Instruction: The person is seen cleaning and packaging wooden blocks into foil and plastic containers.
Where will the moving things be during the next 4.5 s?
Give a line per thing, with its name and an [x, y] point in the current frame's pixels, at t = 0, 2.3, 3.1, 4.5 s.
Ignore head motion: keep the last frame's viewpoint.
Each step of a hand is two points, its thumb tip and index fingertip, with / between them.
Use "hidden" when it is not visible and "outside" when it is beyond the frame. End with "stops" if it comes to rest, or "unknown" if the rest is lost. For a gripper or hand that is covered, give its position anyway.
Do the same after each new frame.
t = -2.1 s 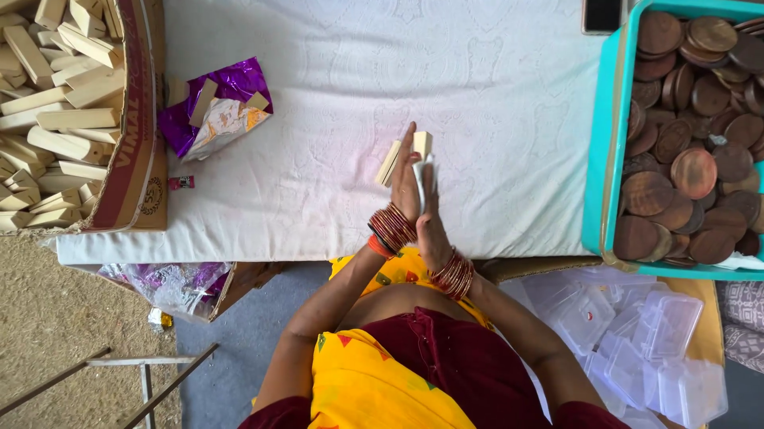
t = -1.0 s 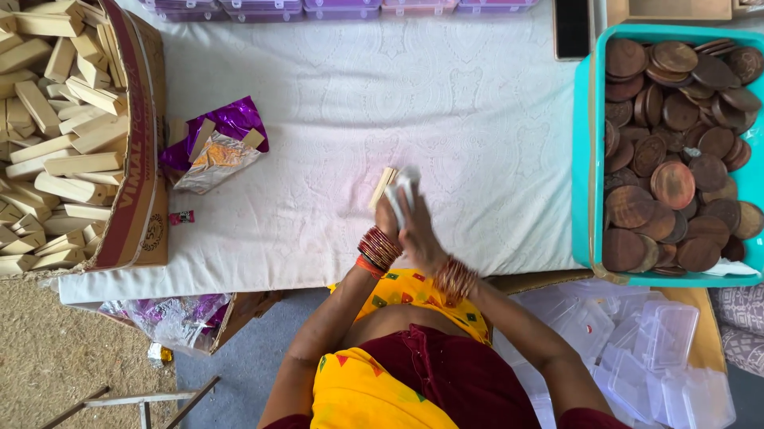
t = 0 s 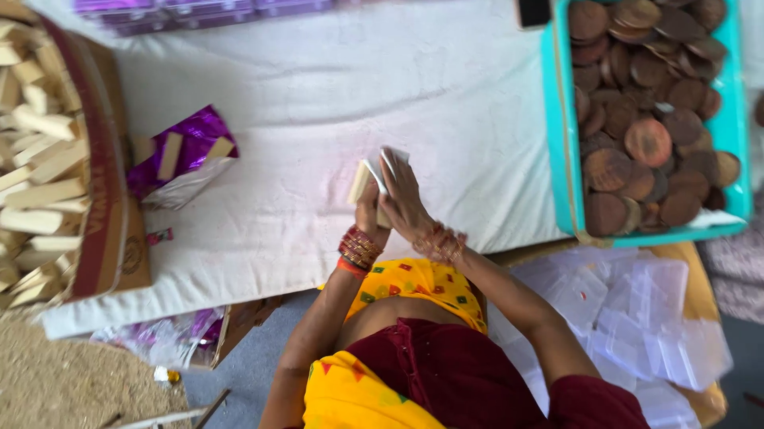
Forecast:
light wooden block: [383, 207] [440, 208] [455, 206] [498, 210]
small white wiping cloth: [384, 168] [431, 217] [449, 214] [491, 214]
left hand: [371, 183]/[386, 175] [290, 266]/[292, 251] [340, 313]/[369, 323] [451, 240]/[427, 270]
right hand: [381, 201]/[380, 160] [439, 201]/[434, 185] [458, 198]/[451, 187] [502, 202]/[493, 192]

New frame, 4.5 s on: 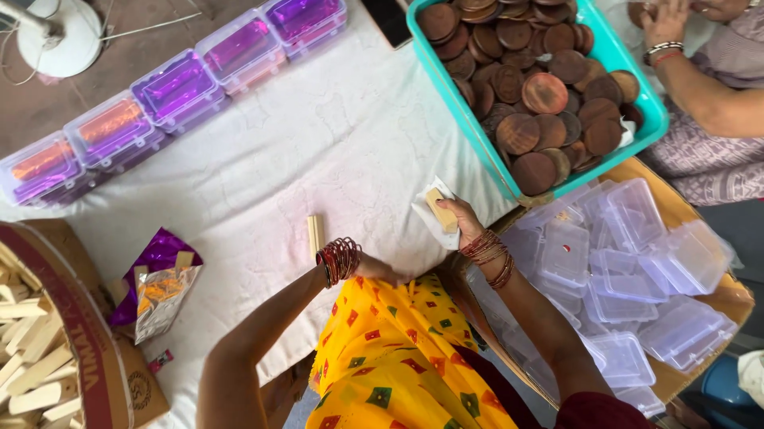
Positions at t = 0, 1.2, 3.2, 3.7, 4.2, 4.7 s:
light wooden block: [442, 210] [446, 218] [416, 231] [438, 206] [428, 204] [423, 202]
small white wiping cloth: [437, 216] [442, 227] [409, 242] [434, 217] [424, 213] [418, 213]
left hand: [406, 255]/[401, 291] [365, 254]/[352, 251] [446, 359]/[461, 351] unknown
right hand: [440, 201]/[431, 196] [443, 208]/[436, 207] [412, 223]/[404, 222] [435, 197]/[425, 198] [422, 194]/[413, 196] [421, 193]/[411, 192]

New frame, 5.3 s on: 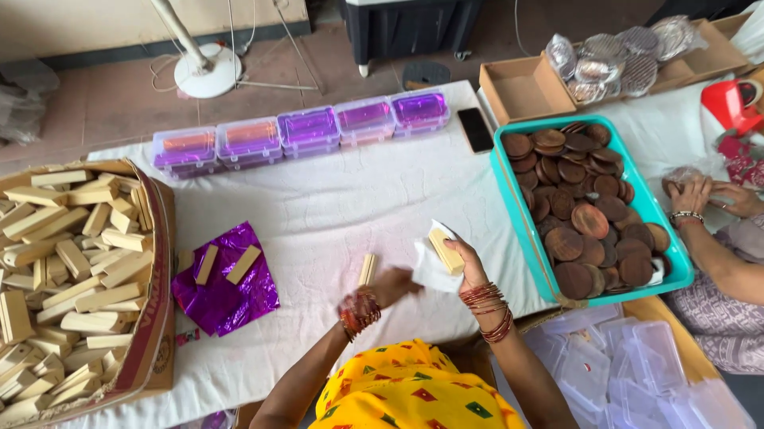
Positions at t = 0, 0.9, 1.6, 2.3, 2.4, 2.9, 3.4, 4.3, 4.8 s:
light wooden block: [445, 250] [381, 257] [395, 278] [377, 259] [374, 256] [371, 254] [369, 253] [363, 258] [366, 260]
small white wiping cloth: [437, 261] [381, 262] [399, 243] [375, 269] [368, 273] [376, 270] [366, 267] [363, 278] [368, 278]
left hand: [408, 273]/[412, 269] [364, 251]/[374, 233] [380, 260]/[396, 253] [353, 252]/[380, 239] [344, 251]/[374, 239] [349, 247]/[372, 233] [356, 251]/[365, 236] [362, 260]/[363, 244] [361, 264]/[359, 247]
right hand: [448, 244]/[437, 238] [396, 269]/[388, 252] [404, 259]/[406, 230] [382, 287]/[386, 256] [372, 293]/[377, 259] [381, 281]/[384, 250] [374, 283]/[377, 254] [376, 293]/[381, 261] [381, 289]/[382, 259]

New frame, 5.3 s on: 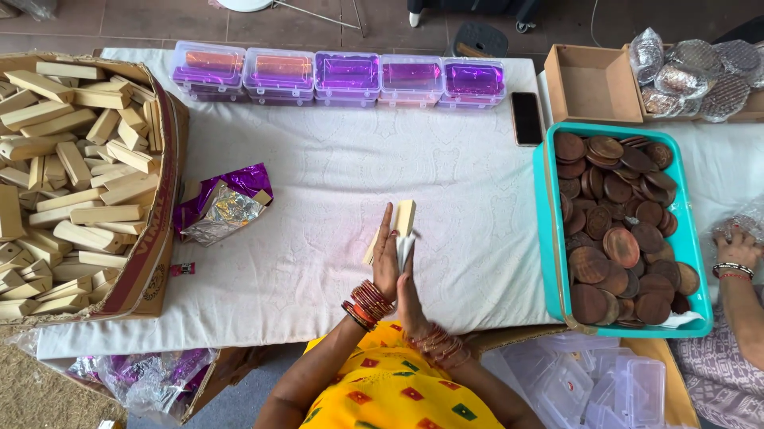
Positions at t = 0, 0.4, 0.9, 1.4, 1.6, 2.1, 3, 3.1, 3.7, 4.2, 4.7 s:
light wooden block: [405, 222] [413, 227] [412, 228] [411, 228] [410, 229] [409, 228] [398, 229] [409, 233] [424, 245] [413, 271] [411, 268]
small white wiping cloth: [405, 250] [418, 238] [414, 237] [416, 233] [408, 241] [404, 245] [397, 253] [407, 246] [427, 219] [412, 233] [411, 237]
left hand: [390, 234]/[392, 207] [401, 243]/[406, 221] [404, 249]/[408, 227] [406, 250]/[408, 227] [399, 243]/[403, 220] [401, 249]/[404, 225] [402, 253]/[391, 217] [400, 250]/[398, 220] [413, 254]/[416, 227] [399, 245]/[404, 224] [397, 245]/[407, 224]
right hand: [416, 269]/[420, 235] [433, 252]/[434, 215] [433, 254]/[435, 217] [436, 248]/[438, 214] [415, 260]/[416, 229] [418, 264]/[423, 230] [412, 278]/[416, 236] [409, 276]/[416, 235] [438, 249]/[437, 204] [427, 248]/[423, 209] [423, 248]/[424, 211]

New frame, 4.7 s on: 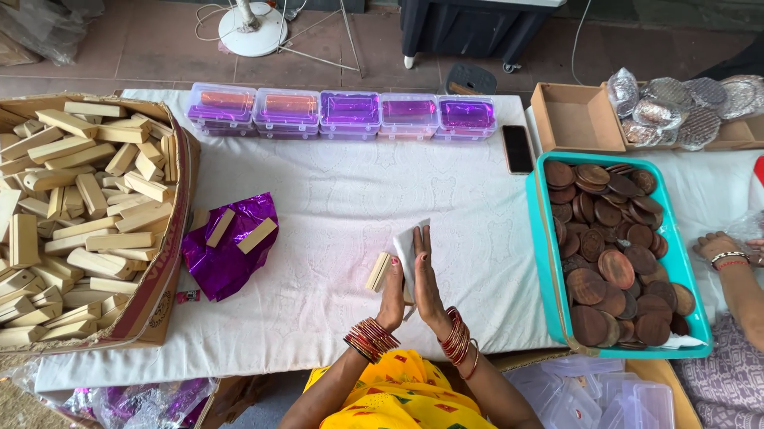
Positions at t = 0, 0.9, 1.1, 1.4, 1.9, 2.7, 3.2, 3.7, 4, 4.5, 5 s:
light wooden block: [408, 286] [388, 253] [405, 293] [396, 253] [388, 256] hidden hidden hidden hidden hidden hidden
small white wiping cloth: [407, 255] [387, 279] [402, 255] [401, 276] [388, 287] [403, 271] [395, 271] [403, 272] [388, 269] [386, 273] [390, 278]
left hand: [393, 264]/[403, 245] [367, 255]/[383, 235] [383, 271]/[394, 255] [395, 276]/[387, 235] [373, 260]/[382, 232] [384, 270]/[401, 246] [381, 261]/[393, 238] [392, 274]/[402, 251] [388, 268]/[397, 246] [385, 270]/[394, 250] [375, 270]/[392, 249]
right hand: [419, 264]/[419, 230] [397, 292]/[402, 256] [414, 257]/[413, 237] [406, 283]/[406, 250] [413, 285]/[402, 257] [432, 278]/[422, 242] [410, 276]/[405, 245] [415, 270]/[415, 242] [407, 268]/[413, 244] [401, 268]/[408, 245] [400, 274]/[408, 248]

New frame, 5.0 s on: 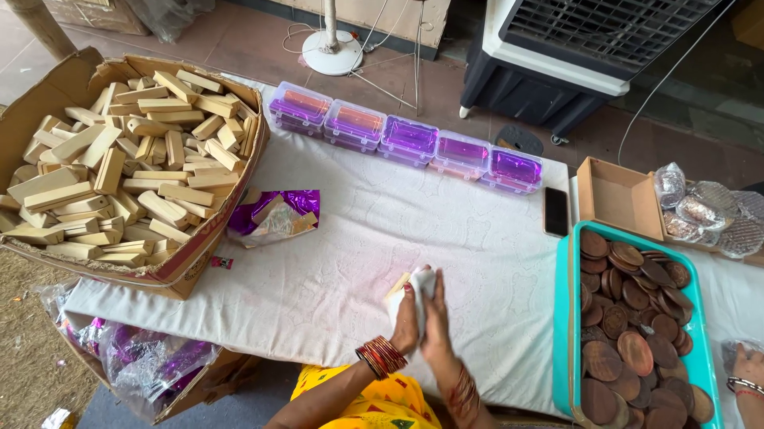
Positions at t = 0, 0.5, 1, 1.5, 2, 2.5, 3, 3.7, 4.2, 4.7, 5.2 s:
light wooden block: hidden hidden hidden hidden hidden hidden [414, 281] [417, 301] [415, 289] [414, 277] [414, 279]
small white wiping cloth: [413, 297] [420, 288] [414, 293] [422, 294] [425, 291] [419, 289] [415, 297] [430, 274] [425, 279] [412, 291] [419, 294]
left hand: [404, 283]/[421, 270] [399, 282]/[415, 266] [398, 285]/[416, 268] [400, 286]/[421, 270] [401, 279]/[423, 265] [393, 275]/[417, 263] [387, 273]/[414, 262] [403, 280]/[425, 266] [396, 275]/[422, 264] [385, 267]/[415, 258] [412, 276]/[417, 255]
right hand: [424, 295]/[436, 273] [425, 299]/[432, 276] [422, 304]/[433, 282] [424, 308]/[434, 285] [425, 305]/[434, 283] [415, 309]/[427, 283] [411, 314]/[425, 288] [423, 286]/[440, 267] [419, 296]/[434, 273] [410, 304]/[425, 279] [413, 310]/[429, 286]

